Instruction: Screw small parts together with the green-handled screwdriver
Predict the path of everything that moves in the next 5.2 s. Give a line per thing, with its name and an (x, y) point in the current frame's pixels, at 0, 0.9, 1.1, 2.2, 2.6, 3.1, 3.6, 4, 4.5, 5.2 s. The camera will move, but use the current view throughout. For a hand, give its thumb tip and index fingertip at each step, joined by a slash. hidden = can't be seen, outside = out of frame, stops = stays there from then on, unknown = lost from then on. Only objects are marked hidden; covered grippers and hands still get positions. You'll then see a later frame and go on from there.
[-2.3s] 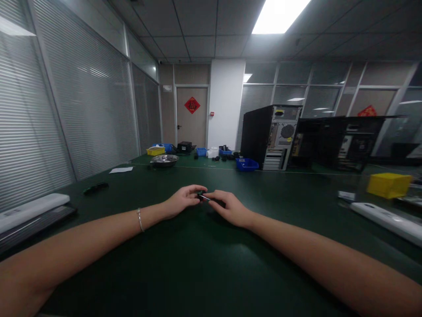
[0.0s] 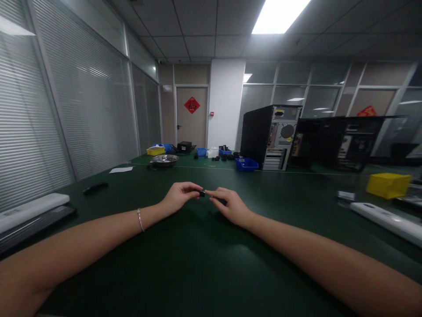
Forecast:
green-handled screwdriver: (219, 200) (219, 199) (219, 199) (220, 198) (218, 196) (217, 206) (218, 193) (216, 192) (214, 192) (212, 193)
small black plastic part: (202, 194) (202, 193) (202, 192) (203, 213) (197, 208) (197, 206) (202, 200) (202, 199) (202, 195) (200, 192)
left hand: (199, 195)/(203, 189) (199, 194)/(203, 189) (200, 194)/(202, 188) (206, 207)/(212, 208) (203, 219)/(204, 208) (197, 214)/(204, 203) (200, 207)/(208, 197) (200, 207)/(206, 194) (205, 206)/(205, 193) (204, 200)/(203, 189)
right hand: (213, 200)/(205, 192) (212, 200)/(204, 191) (212, 199)/(204, 189) (213, 198)/(205, 191) (212, 202)/(206, 196) (213, 217)/(208, 211) (211, 199)/(210, 195) (209, 196)/(209, 194) (206, 196)/(205, 192) (204, 199)/(201, 194)

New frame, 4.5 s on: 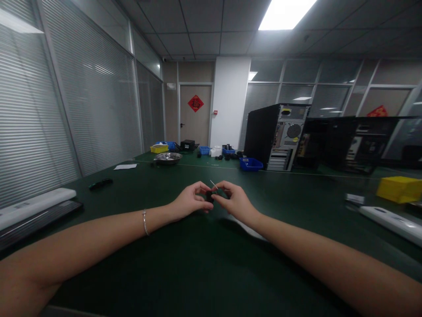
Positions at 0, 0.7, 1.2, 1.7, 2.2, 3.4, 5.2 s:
green-handled screwdriver: (222, 192) (220, 194) (220, 194) (221, 193) (220, 194) (223, 193) (223, 206)
small black plastic part: (210, 195) (207, 192) (206, 188) (206, 187) (206, 187) (210, 191) hidden
left hand: (213, 207)/(212, 193) (212, 201)/(210, 189) (210, 196)/(209, 185) (210, 195)/(209, 183) (210, 196)/(209, 184) (211, 199)/(214, 187) unknown
right hand: (213, 196)/(212, 192) (212, 200)/(209, 194) (211, 200)/(209, 194) (213, 201)/(207, 192) (212, 202)/(208, 195) (216, 201)/(213, 181) (218, 212)/(210, 197)

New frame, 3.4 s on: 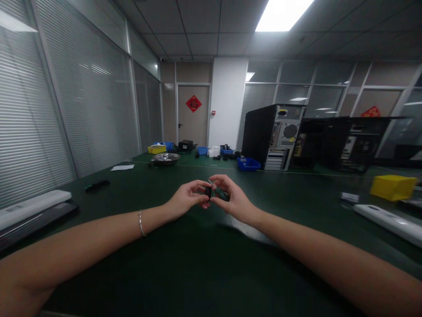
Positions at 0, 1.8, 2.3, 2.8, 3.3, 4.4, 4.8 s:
green-handled screwdriver: (221, 193) (220, 205) (225, 195) (221, 202) stops
small black plastic part: hidden hidden (200, 190) (202, 195) (203, 198) (205, 197) (202, 194)
right hand: (214, 200)/(211, 181) (216, 211)/(208, 197) (221, 198)/(215, 188) (218, 206)/(208, 197) stops

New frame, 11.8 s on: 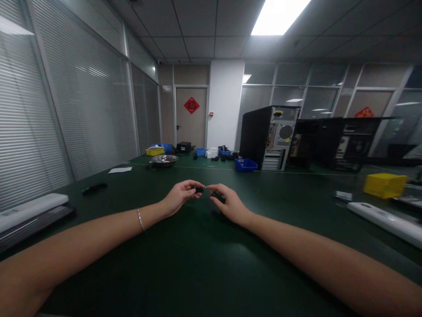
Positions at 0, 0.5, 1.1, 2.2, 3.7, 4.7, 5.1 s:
small black plastic part: (199, 189) (200, 194) (197, 195) (200, 208) (204, 201) (199, 190) (149, 168)
left hand: (198, 191)/(202, 186) (201, 194)/(204, 190) (198, 191)/(202, 192) (204, 218)/(208, 207) (206, 212)/(212, 197) (200, 188)/(204, 184) (149, 168)/(153, 166)
right hand: (213, 200)/(206, 189) (213, 203)/(205, 194) (214, 199)/(207, 190) (214, 199)/(209, 192) (209, 205)/(208, 198) (210, 204)/(206, 195) (211, 207)/(207, 200)

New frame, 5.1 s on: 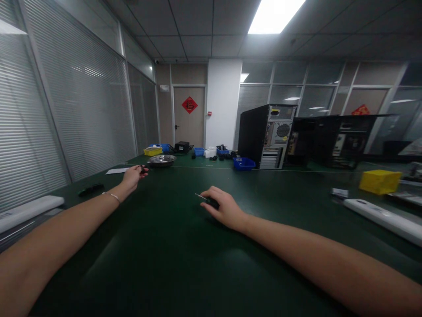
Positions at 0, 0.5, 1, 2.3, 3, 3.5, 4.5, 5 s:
small black plastic part: hidden (169, 171) (196, 194) (194, 194) (195, 192) (196, 194) (194, 213) (193, 211)
left hand: (144, 168)/(147, 166) (167, 172)/(171, 170) (195, 196)/(200, 192) (197, 199)/(202, 190) (195, 195)/(200, 188) (195, 193)/(200, 189) (200, 209)/(206, 214) (196, 222)/(200, 210)
right hand: (205, 206)/(200, 199) (205, 200)/(202, 193) (207, 202)/(201, 193) (205, 205)/(198, 199) (207, 202)/(201, 193) (207, 201)/(200, 193) (208, 198)/(201, 191) (204, 215)/(201, 206)

